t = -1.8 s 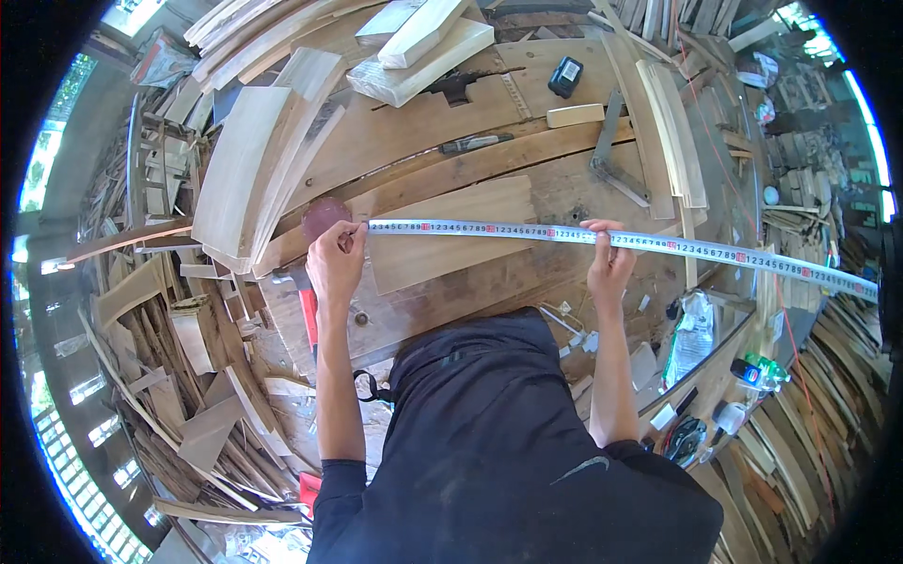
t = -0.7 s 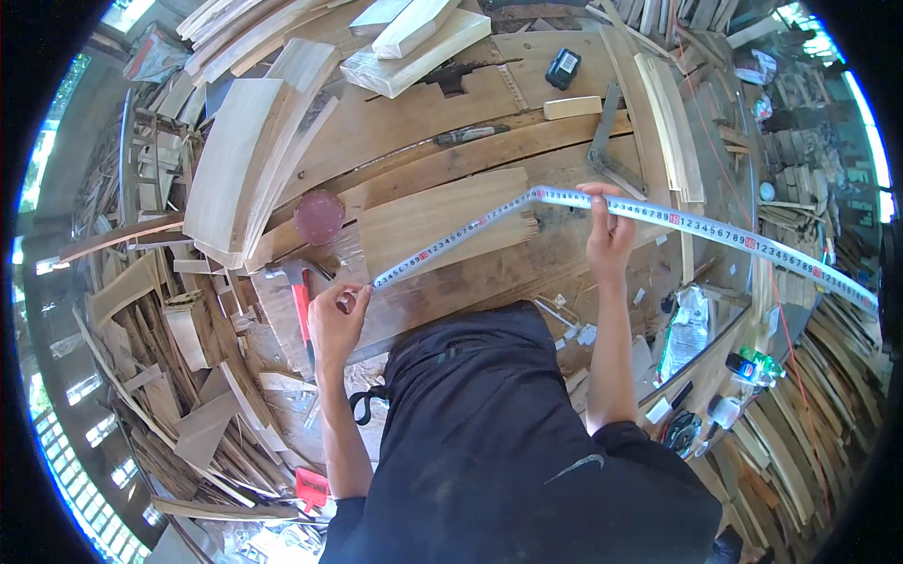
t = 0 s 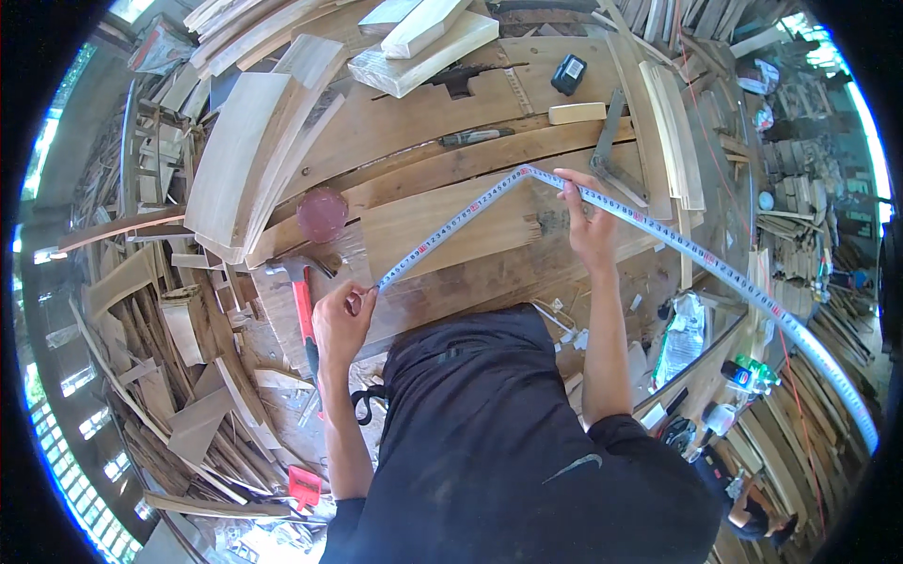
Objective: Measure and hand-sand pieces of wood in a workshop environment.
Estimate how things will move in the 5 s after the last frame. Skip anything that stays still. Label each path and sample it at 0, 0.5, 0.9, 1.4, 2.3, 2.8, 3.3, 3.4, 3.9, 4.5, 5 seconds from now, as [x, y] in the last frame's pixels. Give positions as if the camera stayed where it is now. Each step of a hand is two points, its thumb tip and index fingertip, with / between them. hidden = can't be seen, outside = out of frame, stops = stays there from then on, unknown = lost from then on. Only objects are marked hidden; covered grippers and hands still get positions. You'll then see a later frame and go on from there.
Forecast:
long metal ruler: [628, 214] [585, 237] [565, 248] [567, 254] [573, 257] [580, 252] [585, 237] [585, 238] [630, 248] [633, 234] [650, 124]
left hand: [373, 292]/[362, 296] [379, 294]/[370, 301] [379, 293]/[370, 298] [374, 290]/[367, 293] [369, 287]/[362, 290] [366, 292]/[360, 296] [369, 293]/[364, 296] [370, 292]/[365, 296] [350, 243]/[346, 243] [354, 232]/[347, 236] [456, 322]/[449, 322]
right hand: [566, 185]/[560, 175] [564, 216]/[560, 202] [551, 223]/[549, 204] [556, 229]/[554, 210] [558, 226]/[559, 208] [561, 218]/[558, 201] [566, 212]/[560, 195] [566, 212]/[561, 195] [600, 233]/[590, 228] [597, 224]/[587, 225] [635, 112]/[617, 98]

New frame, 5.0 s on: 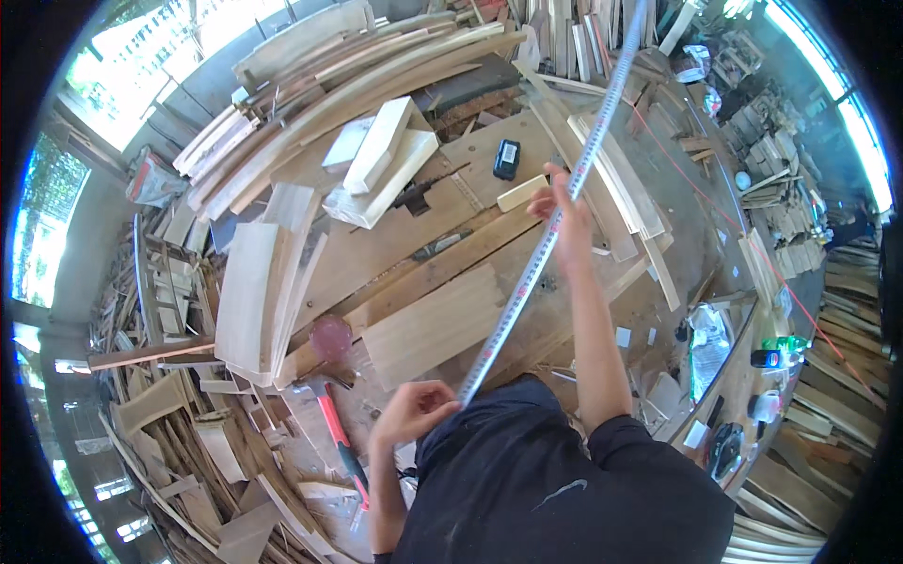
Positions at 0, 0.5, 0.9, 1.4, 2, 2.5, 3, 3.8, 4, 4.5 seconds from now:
long metal ruler: [576, 183] [440, 202] [460, 139] [485, 179] stops
round sanding disc: [330, 337] [330, 337] [330, 337] [330, 337] [342, 328] [333, 318] [356, 333] [454, 268] [455, 311] [462, 293]
thin wooden board with jagged end: [435, 326] [435, 326] [435, 326] [435, 326] [430, 328] [410, 312] stops
left hand: [459, 406]/[455, 408] [490, 364]/[481, 366] [440, 381]/[425, 368] [353, 385]/[335, 376] [356, 332]/[341, 309] [325, 313]/[318, 298] [372, 337]/[349, 308] [485, 290]/[475, 256] [481, 330]/[478, 297] [489, 313]/[477, 277]
right hand: [558, 179]/[545, 170] [465, 281]/[462, 263] [532, 223]/[536, 172] [721, 470]/[707, 393] [478, 346]/[459, 275] [454, 332]/[446, 255] [460, 337]/[455, 254] [471, 306]/[472, 265] stops

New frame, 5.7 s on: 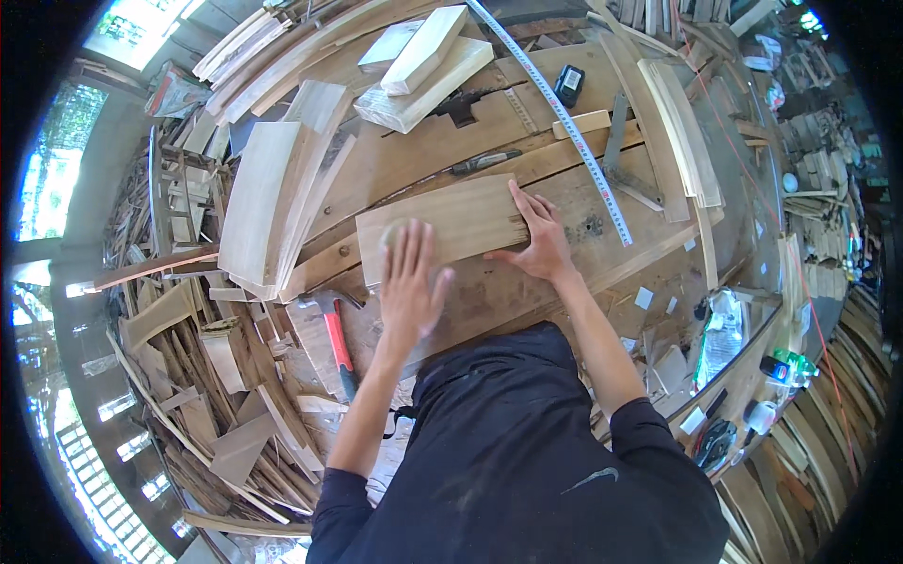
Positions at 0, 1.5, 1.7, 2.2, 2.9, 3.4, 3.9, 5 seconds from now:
round sanding disc: [405, 241] [487, 188] [447, 221] [473, 223] [379, 255] [492, 210] [438, 222] [386, 246]
left hand: [442, 270]/[420, 227] [525, 222]/[509, 177] [478, 242]/[463, 199] [504, 250]/[488, 206] [430, 272]/[401, 234] [521, 241]/[508, 194] [476, 238]/[450, 199] [437, 261]/[402, 225]
right hand: [485, 260]/[512, 180] [498, 241]/[500, 197] [493, 247]/[512, 195] [498, 238]/[510, 193] [487, 250]/[508, 198] [499, 240]/[512, 196] [494, 245]/[512, 199] [493, 248]/[512, 199]

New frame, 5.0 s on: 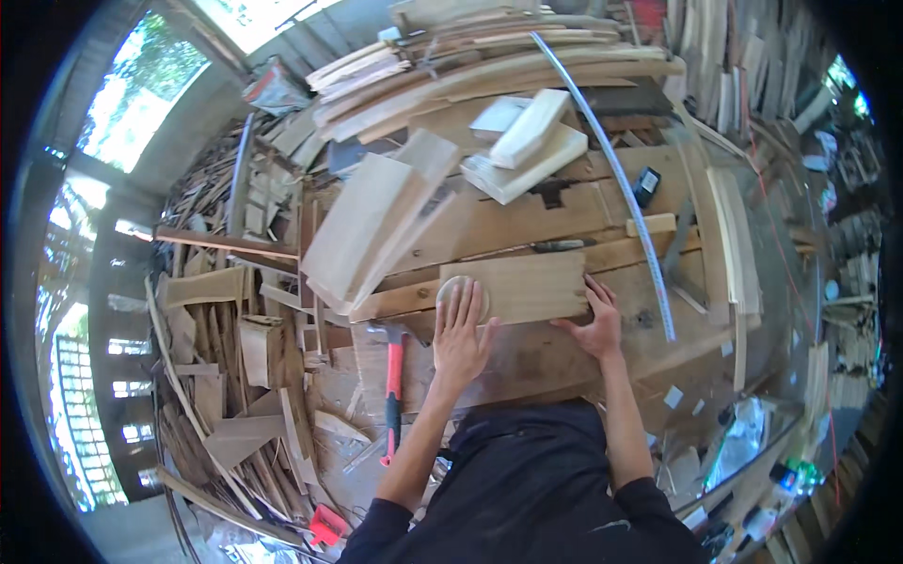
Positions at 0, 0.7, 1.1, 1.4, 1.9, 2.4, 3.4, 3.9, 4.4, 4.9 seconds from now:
round sanding disc: [461, 299] [455, 272] [558, 295] [456, 297] [563, 270] [552, 265] [453, 275] [442, 283] [491, 314] [515, 314]
left hand: [504, 323]/[480, 284] [499, 290]/[474, 253] [582, 331]/[570, 283] [493, 326]/[476, 285] [584, 300]/[577, 256] [578, 303]/[573, 257] [491, 303]/[472, 261] [477, 301]/[454, 265] [521, 339]/[479, 283] [491, 336]/[441, 292]
right hand: [552, 323]/[577, 282] [555, 318]/[577, 283] [561, 320]/[575, 286] [552, 316]/[575, 281] [559, 313]/[574, 278] [558, 314]/[574, 279] [551, 316]/[573, 280] [554, 316]/[576, 282] [549, 321]/[587, 267] [505, 339]/[498, 308]

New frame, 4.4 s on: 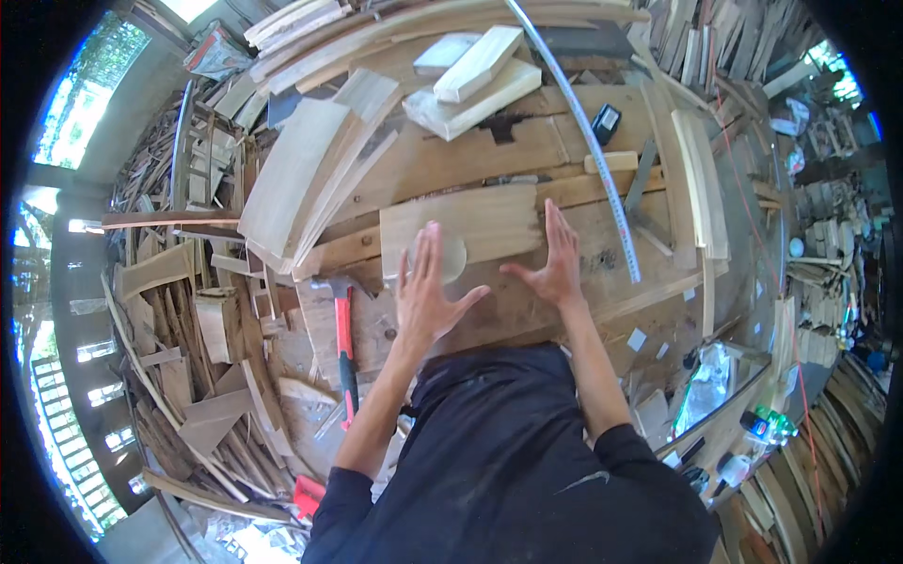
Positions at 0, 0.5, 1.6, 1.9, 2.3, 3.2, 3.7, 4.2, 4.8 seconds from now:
round sanding disc: [440, 258] [466, 257] [426, 245] [525, 186] [411, 229] [550, 224] [470, 254] [426, 261] [467, 199]
left hand: [475, 284]/[425, 226] [442, 282]/[386, 238] [436, 284]/[388, 245] [440, 279]/[392, 240] [426, 278]/[390, 246] [425, 275]/[391, 243] [430, 280]/[392, 242] [427, 283]/[401, 249] [434, 279]/[402, 248]
right hand: [504, 263]/[543, 205] [457, 285]/[447, 251] [429, 261]/[421, 237] [504, 195]/[504, 175] [403, 249]/[396, 230] [532, 242]/[528, 218] [471, 282]/[454, 261] [428, 292]/[409, 268] [451, 218]/[447, 195]

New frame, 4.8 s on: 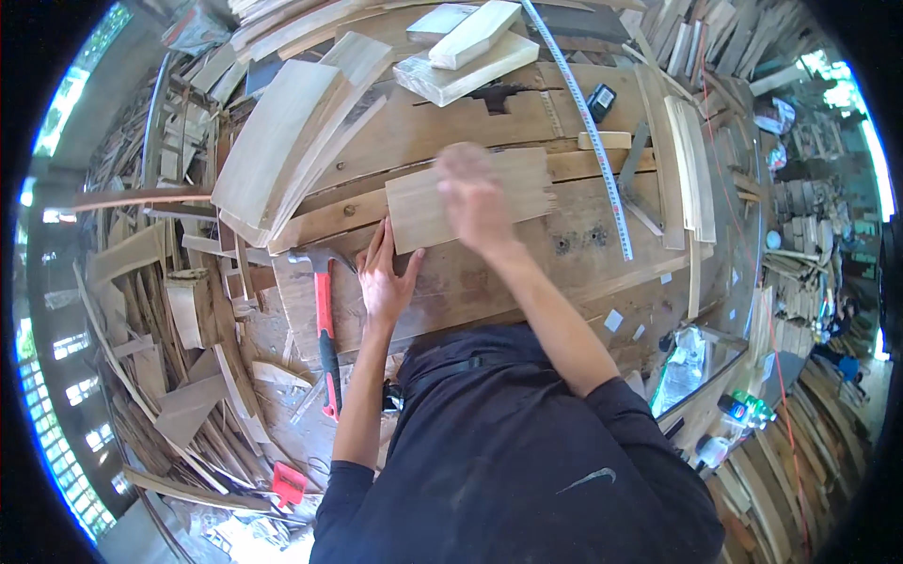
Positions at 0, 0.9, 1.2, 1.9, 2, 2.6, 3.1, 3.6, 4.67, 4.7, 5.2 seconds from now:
round sanding disc: [463, 168] [411, 206] [536, 162] [539, 201] [485, 215] [532, 196] [530, 158] [532, 149] [427, 204] [437, 203] [435, 172]
left hand: [422, 251]/[390, 217] [402, 254]/[378, 223] [404, 250]/[382, 221] [407, 250]/[383, 221] [407, 250]/[383, 221] [414, 249]/[394, 219] [411, 248]/[393, 217] stops
right hand: [445, 187]/[441, 164] [399, 237]/[390, 209] [505, 172]/[505, 150] [510, 217]/[513, 187] [467, 238]/[468, 203] [499, 218]/[500, 186] [497, 172]/[500, 143] [511, 164]/[508, 139] [420, 220]/[413, 197] [427, 221]/[421, 198] [426, 188]/[426, 171]

